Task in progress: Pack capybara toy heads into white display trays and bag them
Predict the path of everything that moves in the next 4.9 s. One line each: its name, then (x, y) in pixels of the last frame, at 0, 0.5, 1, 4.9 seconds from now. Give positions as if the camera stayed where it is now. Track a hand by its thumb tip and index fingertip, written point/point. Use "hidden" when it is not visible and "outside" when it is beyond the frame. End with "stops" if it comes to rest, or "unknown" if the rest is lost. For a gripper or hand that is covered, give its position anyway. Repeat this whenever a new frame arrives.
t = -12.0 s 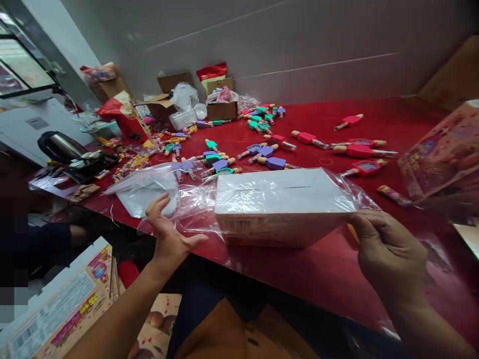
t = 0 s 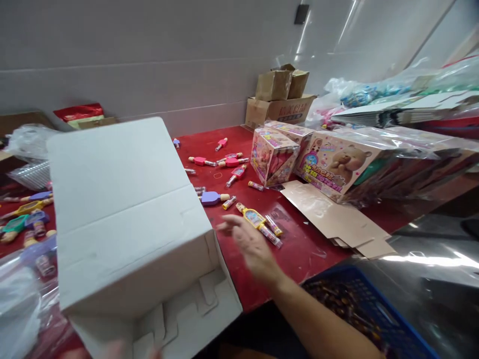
white display box with lid: hidden (140, 230) (130, 225) (183, 216)
brown cardboard insert: (333, 214) (335, 216) (184, 273) (178, 295)
right hand: (236, 222)/(226, 214) (319, 219)/(315, 215) (233, 278)/(237, 249) (198, 273)/(183, 276)

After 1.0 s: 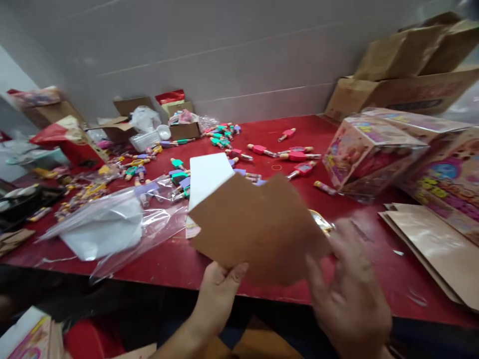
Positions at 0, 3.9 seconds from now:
white display box with lid: (208, 184) (236, 195)
brown cardboard insert: (258, 229) (228, 253)
left hand: (247, 260)/(247, 249) (227, 249)/(229, 247)
right hand: (293, 258)/(309, 232) (243, 246)/(229, 243)

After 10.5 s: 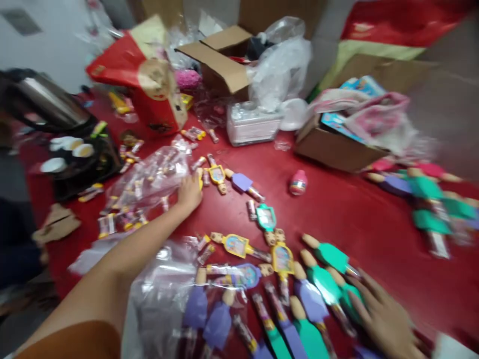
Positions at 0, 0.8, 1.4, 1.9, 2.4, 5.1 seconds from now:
yellow capybara toy: (199, 179) (234, 233) stops
yellow capybara toy: (217, 175) (264, 204) (254, 203) (263, 195) hidden hidden
green capybara toy: (432, 221) (432, 221) (402, 236) hidden hidden hidden
left hand: (201, 194)/(199, 177) (254, 218)/(261, 207) (249, 213)/(257, 204) (256, 207)/(269, 199) (342, 243)/(327, 234) unknown

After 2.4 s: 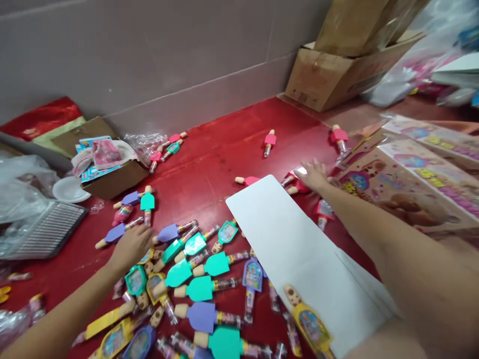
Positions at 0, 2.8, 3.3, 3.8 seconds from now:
white display box with lid: (311, 269) hidden hidden (392, 293)

